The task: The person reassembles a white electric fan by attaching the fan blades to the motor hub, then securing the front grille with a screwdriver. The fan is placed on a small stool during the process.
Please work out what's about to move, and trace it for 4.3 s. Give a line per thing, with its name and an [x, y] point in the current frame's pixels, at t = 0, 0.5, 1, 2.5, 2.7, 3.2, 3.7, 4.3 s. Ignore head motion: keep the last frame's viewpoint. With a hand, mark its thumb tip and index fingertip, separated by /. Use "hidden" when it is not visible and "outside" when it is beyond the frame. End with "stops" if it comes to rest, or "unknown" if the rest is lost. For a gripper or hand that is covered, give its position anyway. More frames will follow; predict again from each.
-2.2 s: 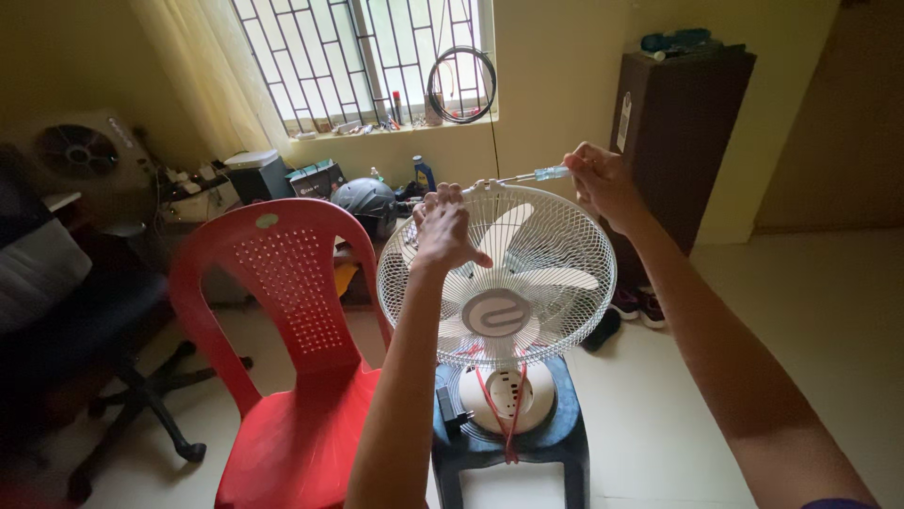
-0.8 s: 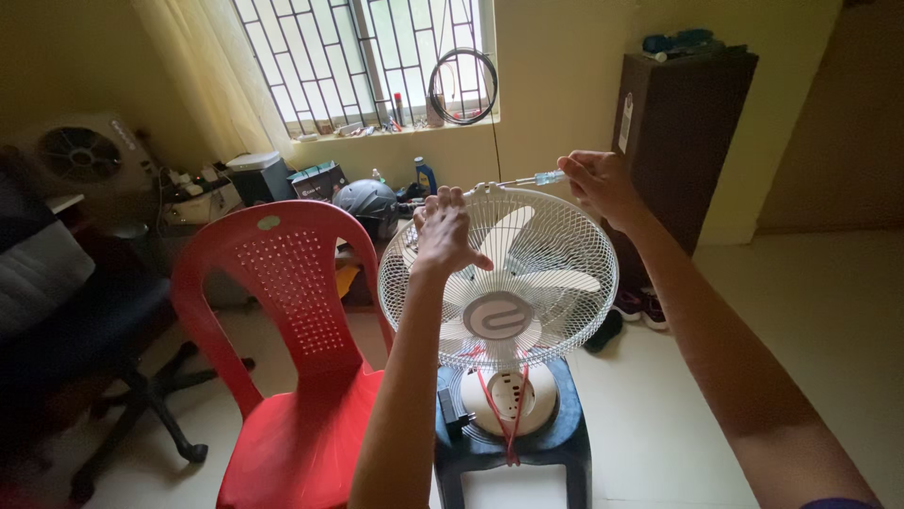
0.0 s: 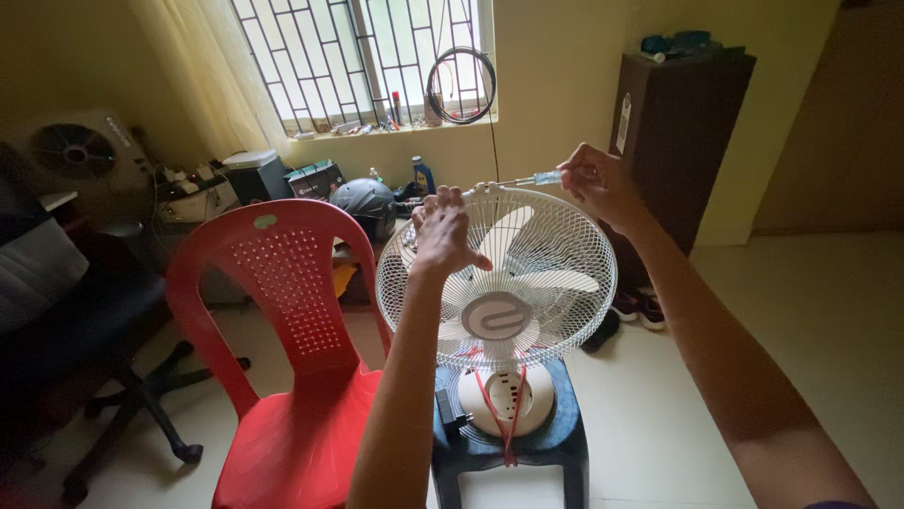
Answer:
right hand: [562, 177]/[567, 180] [559, 170]/[555, 184] [555, 178]/[554, 176] [554, 179]/[552, 173] [556, 176]/[553, 173] [550, 189]/[553, 182] [552, 178]/[550, 168] [556, 171]/[550, 168]

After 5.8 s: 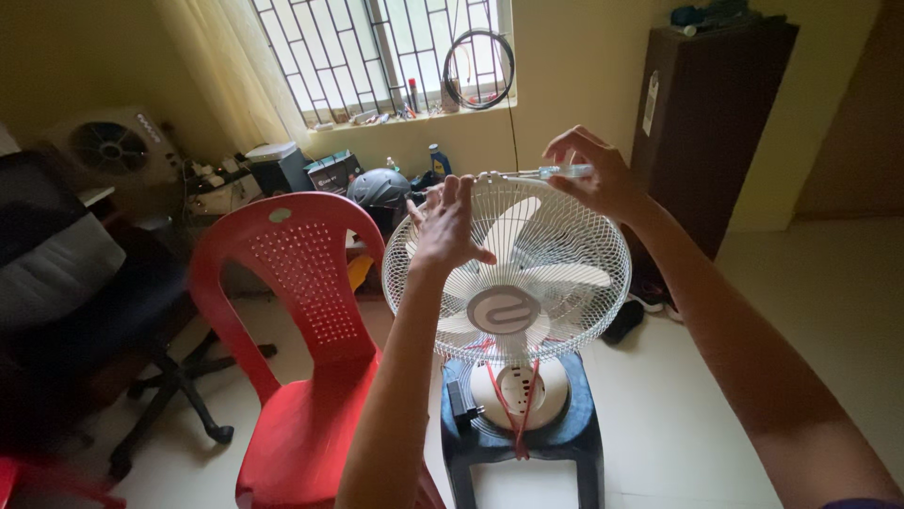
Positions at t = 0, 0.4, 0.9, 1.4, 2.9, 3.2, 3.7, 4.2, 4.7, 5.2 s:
right hand: [547, 177]/[545, 163] [548, 157]/[546, 156] [554, 181]/[553, 172] [549, 175]/[549, 163] [555, 155]/[558, 165] [550, 177]/[550, 162] [555, 168]/[554, 160] [552, 167]/[550, 170] [551, 180]/[537, 165] [548, 166]/[540, 160]

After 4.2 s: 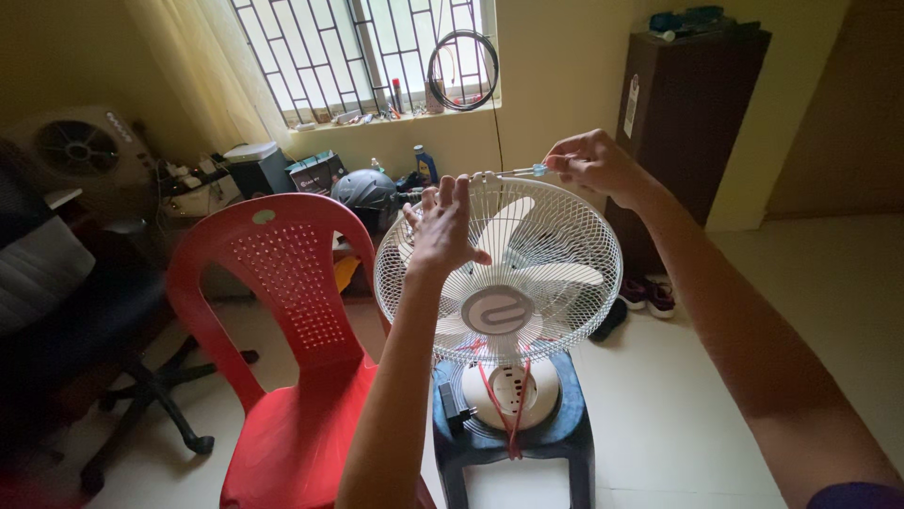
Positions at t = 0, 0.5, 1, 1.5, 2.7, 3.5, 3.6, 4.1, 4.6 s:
screwdriver with clear blue handle: [538, 170] [537, 172] [534, 165] [536, 171] [533, 171] [519, 173] stops
left hand: [490, 267]/[468, 178] [489, 264]/[467, 176] [489, 266]/[466, 176] [489, 265]/[466, 177] [488, 264]/[465, 175] [493, 266]/[463, 176] [493, 265]/[457, 178] [417, 274]/[366, 260] [407, 304]/[388, 287]
right hand: [548, 167]/[546, 170] [548, 181]/[534, 165] [544, 166]/[537, 160] [541, 175]/[543, 170] [542, 164]/[537, 171] [495, 235]/[532, 198] stops

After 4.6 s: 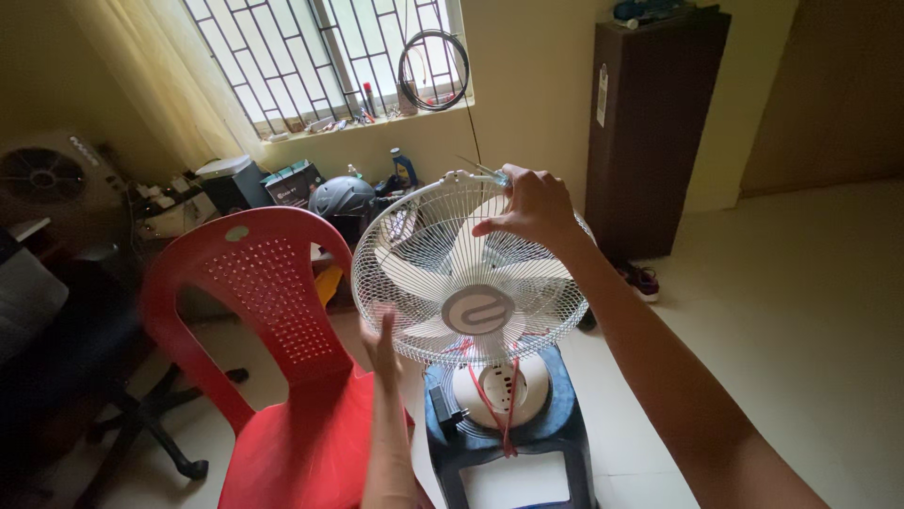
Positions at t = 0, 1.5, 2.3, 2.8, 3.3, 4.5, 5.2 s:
screwdriver with clear blue handle: [496, 175] [507, 179] [498, 171] [506, 171] [509, 166] [502, 173] [612, 248]
left hand: [390, 315]/[371, 298] [481, 260]/[424, 171] [483, 260]/[430, 173] [487, 260]/[429, 173] [486, 261]/[431, 173] stops
right hand: [470, 239]/[508, 201] [512, 184]/[512, 176] [499, 173]/[488, 170] [505, 164]/[500, 156] [510, 169]/[502, 162] [512, 165]/[497, 163] [563, 296]/[605, 253]

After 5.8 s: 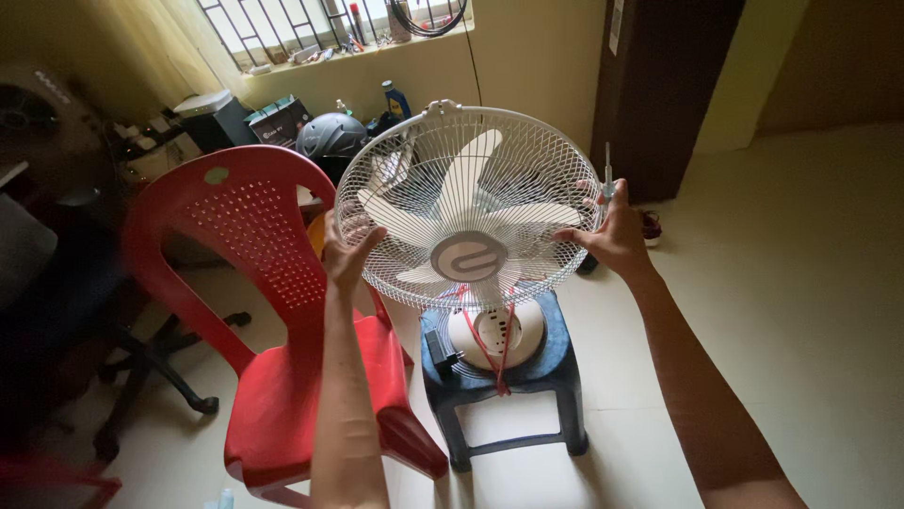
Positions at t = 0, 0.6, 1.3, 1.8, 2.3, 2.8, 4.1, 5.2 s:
screwdriver with clear blue handle: [609, 184] [607, 186] [602, 181] [505, 110] [499, 97] [502, 96] [498, 91] [563, 326]
left hand: [386, 230]/[343, 204] [387, 255]/[355, 240] [417, 293]/[409, 281] [484, 194]/[410, 93] [478, 202]/[418, 111] stops
right hand: [558, 233]/[601, 199] [556, 237]/[601, 185] [557, 232]/[598, 188] [517, 118]/[514, 101] [507, 93]/[496, 86] [503, 103]/[504, 87] [507, 87]/[509, 84] [558, 343]/[568, 319]

